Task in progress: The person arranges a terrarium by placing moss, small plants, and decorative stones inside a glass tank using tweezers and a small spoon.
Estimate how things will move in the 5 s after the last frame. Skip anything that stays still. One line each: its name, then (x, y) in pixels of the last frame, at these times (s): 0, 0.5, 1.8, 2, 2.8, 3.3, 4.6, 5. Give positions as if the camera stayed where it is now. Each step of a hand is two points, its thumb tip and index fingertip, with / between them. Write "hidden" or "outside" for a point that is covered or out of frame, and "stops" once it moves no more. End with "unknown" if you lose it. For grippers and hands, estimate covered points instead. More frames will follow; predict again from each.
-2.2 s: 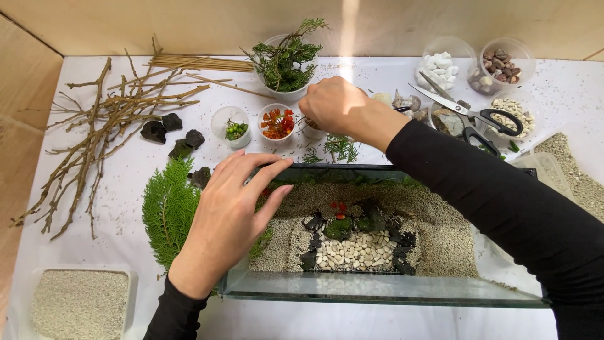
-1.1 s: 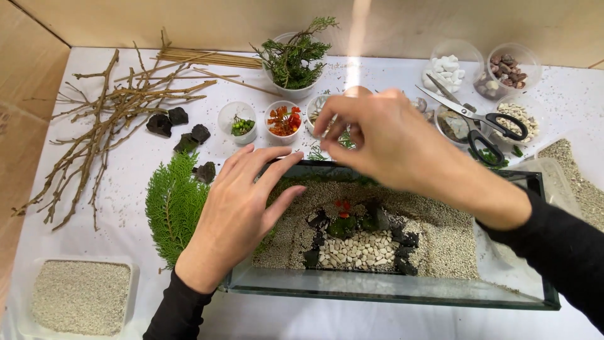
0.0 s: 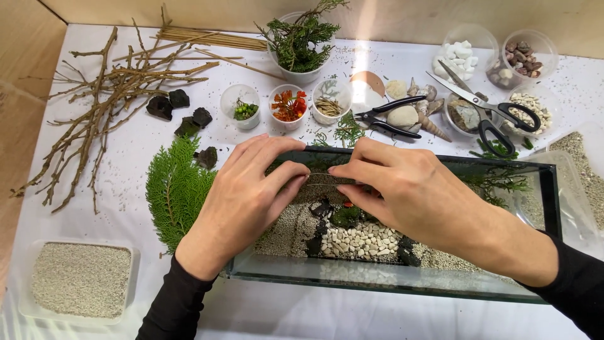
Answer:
left hand: (304, 175)/(301, 171) (303, 175)/(301, 171) (306, 179)/(301, 174) (308, 180)/(305, 164) (295, 173)/(295, 146) stops
right hand: (342, 187)/(332, 170) (343, 183)/(339, 174) (344, 183)/(338, 176) (345, 183)/(340, 178) (320, 209)/(317, 216) (320, 212)/(313, 218) stops

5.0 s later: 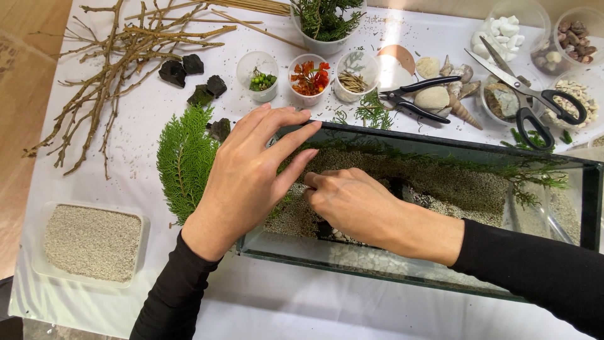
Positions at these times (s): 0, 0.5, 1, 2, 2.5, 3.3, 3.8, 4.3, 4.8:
right hand: (331, 197)/(327, 203) (331, 199)/(325, 204) (328, 198)/(321, 200) (328, 194)/(327, 198) (329, 198)/(324, 202) (340, 192)/(331, 198) (382, 98)/(377, 82) (364, 64)/(367, 69) (357, 66)/(368, 73)

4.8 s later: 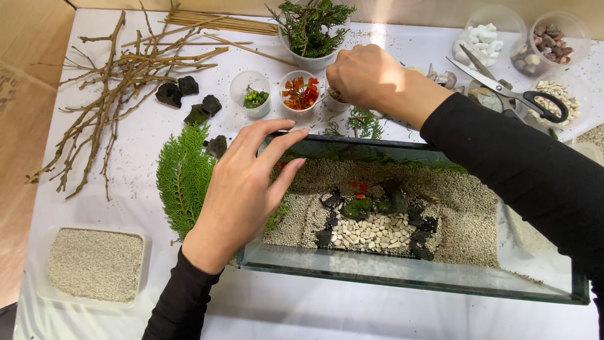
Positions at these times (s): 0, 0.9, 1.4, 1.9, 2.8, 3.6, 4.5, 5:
metal tweezers: hidden (365, 179) (359, 170) (356, 207) hidden hidden hidden hidden
short pale wooden stick: hidden (325, 161) (312, 166) (307, 153) stops
short thin wooden stick: hidden hidden (336, 162) (340, 205) hidden hidden hidden hidden
left hand: (302, 160)/(302, 133) (320, 179)/(306, 153) (310, 168)/(306, 161) (300, 156)/(295, 155) stops
right hand: (346, 79)/(357, 84) (334, 158)/(336, 157) (317, 169)/(321, 172) (355, 217)/(338, 207) (315, 196)/(310, 200) (312, 193)/(309, 197) (313, 192)/(310, 196) (311, 202)/(311, 205)

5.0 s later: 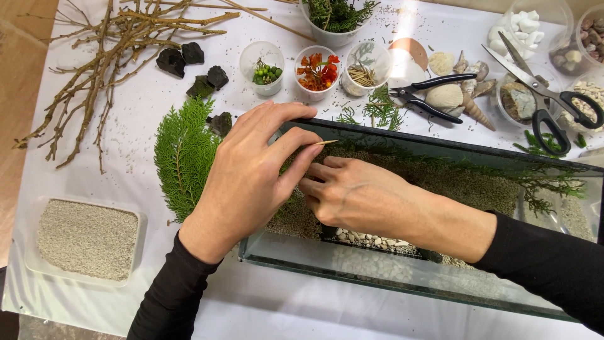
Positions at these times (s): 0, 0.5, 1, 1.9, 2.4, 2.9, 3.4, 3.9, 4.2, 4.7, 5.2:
metal tweezers: hidden hidden hidden hidden hidden hidden (400, 124) (347, 152) (338, 162) (357, 170) (357, 178)
short pale wooden stick: (327, 142) (326, 142) (327, 141) (326, 142) (327, 142) (327, 143) (329, 146) (328, 148) (326, 155) (329, 161) (330, 175)
left hand: (318, 145)/(312, 143) (318, 143)/(311, 142) (319, 144)/(313, 142) (318, 144)/(314, 142) (318, 144)/(312, 143) (318, 144)/(313, 142) (323, 147)/(317, 142) (324, 151)/(317, 145) (327, 156)/(317, 149) (328, 164)/(324, 147) (337, 175)/(334, 166)
right hand: (324, 195)/(322, 197) (321, 193)/(317, 199) (319, 194)/(314, 198) (316, 199)/(315, 204) (316, 200)/(315, 205) (326, 198)/(328, 206) (384, 134)/(364, 112) (342, 155)/(339, 145) (340, 162)/(340, 153) (346, 171)/(337, 160) (337, 181)/(342, 175)

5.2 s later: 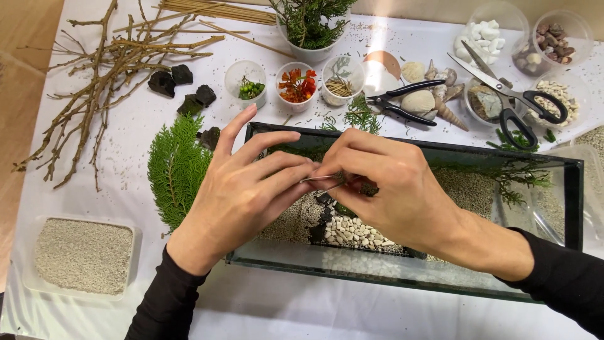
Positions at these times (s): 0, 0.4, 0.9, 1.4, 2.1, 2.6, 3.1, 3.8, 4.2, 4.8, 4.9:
metal tweezers: (332, 179) (341, 167) (331, 173) hidden hidden hidden hidden hidden hidden hidden hidden
left hand: (316, 179)/(312, 170) (313, 173)/(309, 170) (314, 173)/(309, 167) (306, 163)/(307, 134) (303, 159)/(305, 137) stops
right hand: (315, 183)/(318, 177) (346, 179)/(333, 156) (357, 177)/(343, 162) (345, 195)/(332, 197) (326, 197)/(323, 201) (327, 196)/(323, 201) (326, 200)/(323, 205) stops

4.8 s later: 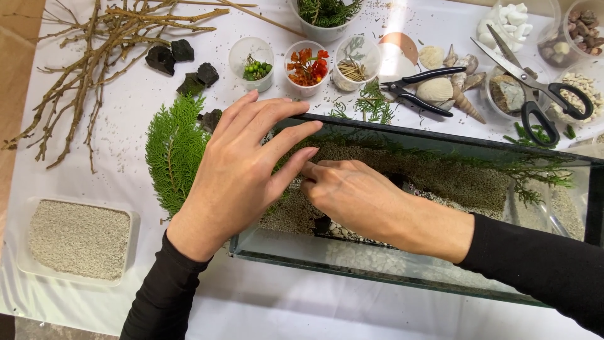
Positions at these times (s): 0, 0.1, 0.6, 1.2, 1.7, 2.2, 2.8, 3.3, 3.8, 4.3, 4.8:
metal tweezers: hidden hidden hidden hidden hidden hidden (335, 69) (373, 37) (382, 166) (363, 174) (363, 165)
short thin wooden stick: hidden hidden hidden hidden hidden hidden hidden (347, 43) (348, 161) (336, 164) (335, 169)
left hand: (313, 147)/(316, 125) (313, 147)/(316, 126) (313, 148)/(315, 126) (313, 148)/(315, 126) (312, 146)/(316, 116) (311, 144)/(317, 117) (310, 143)/(317, 117) (310, 144)/(316, 117) (320, 151)/(320, 139) (332, 174)/(321, 172) (329, 167)/(320, 169)
right hand: (335, 192)/(329, 200) (334, 191)/(330, 199) (333, 193)/(328, 198) (339, 190)/(330, 196) (388, 115)/(379, 95) (356, 36)/(352, 42) (355, 54)/(358, 55) (383, 45)/(368, 34) (356, 184)/(349, 167) (336, 186)/(338, 183) (383, 177)/(352, 142)

